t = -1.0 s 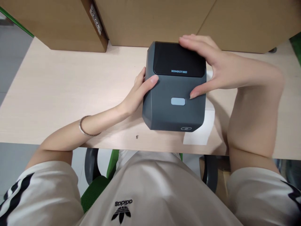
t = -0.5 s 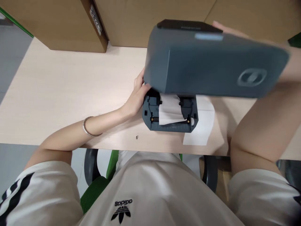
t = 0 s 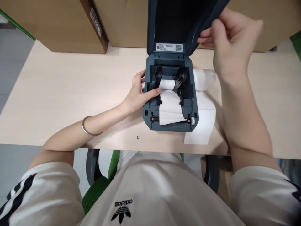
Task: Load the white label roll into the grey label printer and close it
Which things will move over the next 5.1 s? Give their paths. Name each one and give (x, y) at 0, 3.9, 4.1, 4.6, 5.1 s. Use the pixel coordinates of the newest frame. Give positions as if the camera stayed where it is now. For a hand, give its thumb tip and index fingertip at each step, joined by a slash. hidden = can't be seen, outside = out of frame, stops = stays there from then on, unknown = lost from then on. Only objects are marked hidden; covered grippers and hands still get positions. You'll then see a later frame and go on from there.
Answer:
large white label roll: (204, 80) (216, 39) (192, 51) (171, 77) (170, 79)
left hand: (156, 91)/(150, 70) (153, 86)/(153, 70) stops
right hand: (206, 25)/(201, 19) (206, 72)/(215, 29) (181, 81)/(187, 37) (167, 86)/(161, 65) (154, 124)/(162, 93)

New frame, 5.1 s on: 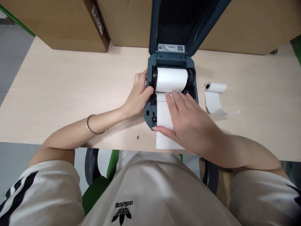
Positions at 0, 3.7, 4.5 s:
left hand: (153, 86)/(153, 70) (157, 81)/(154, 69) (152, 91)/(151, 66)
right hand: (155, 124)/(163, 93) (212, 65)/(213, 43) (165, 88)/(162, 68)

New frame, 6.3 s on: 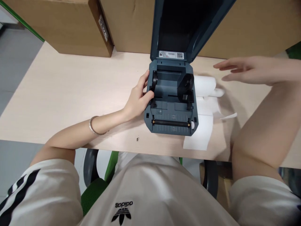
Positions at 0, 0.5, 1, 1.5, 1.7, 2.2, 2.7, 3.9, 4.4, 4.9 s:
small white paper roll: (217, 93) (219, 88) (220, 90) (173, 91) (164, 92) (166, 91) (167, 90) stops
left hand: (151, 93)/(151, 69) (153, 92)/(152, 69) (153, 92)/(152, 70) (154, 92)/(153, 69) (153, 92)/(153, 70) (155, 93)/(153, 69) (157, 96)/(154, 68) (156, 93)/(155, 66) (156, 95)/(153, 66) (156, 95)/(152, 67)
right hand: (219, 78)/(213, 69) (207, 81)/(214, 82) (186, 81)/(183, 77) unknown

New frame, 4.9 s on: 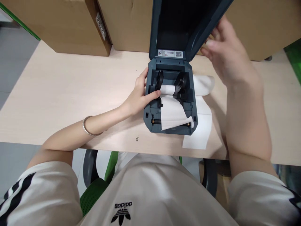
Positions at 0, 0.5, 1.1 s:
right hand: (181, 55)/(184, 21) (182, 106)/(183, 106) (174, 122)/(176, 106)

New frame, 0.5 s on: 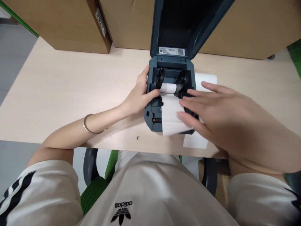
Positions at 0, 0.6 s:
right hand: (184, 104)/(185, 105) (175, 121)/(177, 105)

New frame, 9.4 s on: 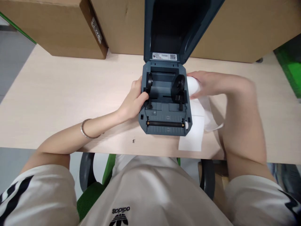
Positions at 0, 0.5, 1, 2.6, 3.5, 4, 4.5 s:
grey label printer with hinged lid: (165, 92) (166, 91) (165, 91) (166, 91) (172, 93) (173, 93) (167, 92)
large white label roll: hidden hidden (174, 78) (165, 86) stops
left hand: (146, 96)/(152, 80) (149, 95)/(151, 76) (146, 94)/(152, 83) (142, 76)/(157, 78) (133, 70)/(157, 78) unknown

